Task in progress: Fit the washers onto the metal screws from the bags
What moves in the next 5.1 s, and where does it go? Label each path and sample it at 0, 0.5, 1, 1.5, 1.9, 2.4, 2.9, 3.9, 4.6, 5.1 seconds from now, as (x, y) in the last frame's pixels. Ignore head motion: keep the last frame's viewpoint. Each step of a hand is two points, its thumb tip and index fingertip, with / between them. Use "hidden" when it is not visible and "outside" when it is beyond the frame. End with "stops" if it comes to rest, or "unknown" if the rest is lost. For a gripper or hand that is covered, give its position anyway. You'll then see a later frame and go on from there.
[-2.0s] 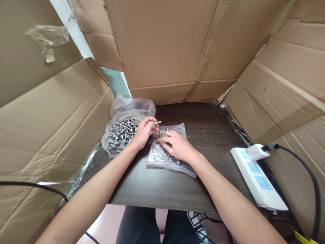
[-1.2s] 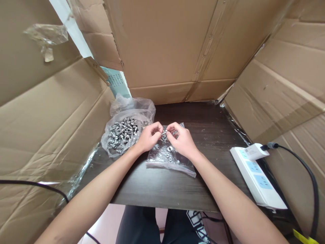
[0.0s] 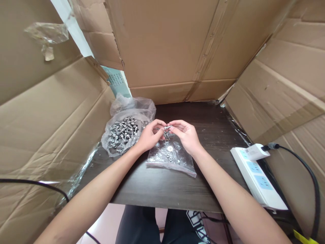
right hand: (168, 127)/(170, 125) (167, 129)/(167, 127) (167, 129)/(167, 127) (169, 130)/(164, 129) (168, 128)/(169, 127) (162, 138)/(173, 146) (167, 133)/(164, 129) (169, 128)/(170, 136) (171, 128)/(172, 135) (174, 122)/(176, 138)

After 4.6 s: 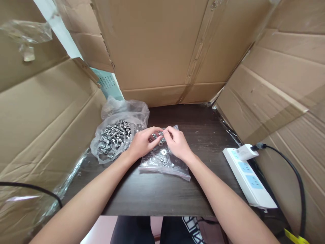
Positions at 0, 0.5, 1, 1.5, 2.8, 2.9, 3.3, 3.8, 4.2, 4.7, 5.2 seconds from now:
right hand: (164, 131)/(165, 138) (168, 125)/(170, 142) (166, 130)/(166, 136) (167, 133)/(163, 135) (166, 134)/(162, 132) (164, 135)/(161, 133) (164, 132)/(164, 135) (164, 133)/(164, 136) (165, 130)/(165, 137) (164, 129)/(169, 141) (165, 130)/(167, 138)

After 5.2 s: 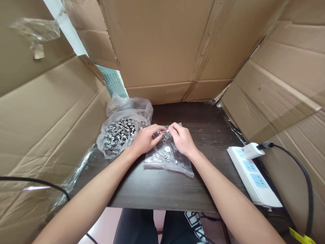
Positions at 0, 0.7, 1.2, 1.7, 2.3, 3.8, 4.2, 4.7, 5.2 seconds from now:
right hand: (169, 128)/(170, 136) (168, 129)/(169, 135) (168, 130)/(169, 136) (168, 128)/(170, 138) (167, 131)/(169, 135) (166, 130)/(167, 135) (166, 132)/(166, 130) (168, 131)/(169, 136) (167, 129)/(170, 139)

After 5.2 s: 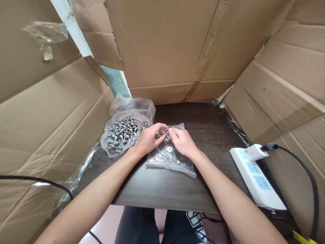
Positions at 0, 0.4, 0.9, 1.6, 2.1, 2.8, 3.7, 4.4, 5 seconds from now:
left hand: (165, 134)/(168, 130) (167, 134)/(169, 131) (166, 133)/(169, 123) (166, 133)/(168, 127) stops
right hand: (169, 129)/(172, 139) (169, 129)/(172, 138) (169, 134)/(168, 131) (169, 134)/(170, 132) (170, 129)/(172, 134) (170, 128)/(173, 138) (170, 129)/(174, 139) (170, 132)/(171, 134) (170, 131)/(171, 134)

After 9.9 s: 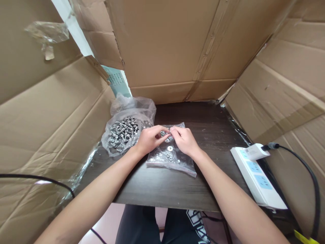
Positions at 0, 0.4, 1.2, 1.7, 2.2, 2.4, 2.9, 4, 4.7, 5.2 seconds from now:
left hand: (170, 134)/(168, 133) (167, 133)/(169, 130) (167, 133)/(172, 127) (168, 134)/(171, 129) (167, 133)/(172, 129) (167, 133)/(171, 128) (168, 133)/(171, 130) (168, 133)/(167, 128) (169, 134)/(169, 132) (169, 134)/(170, 131)

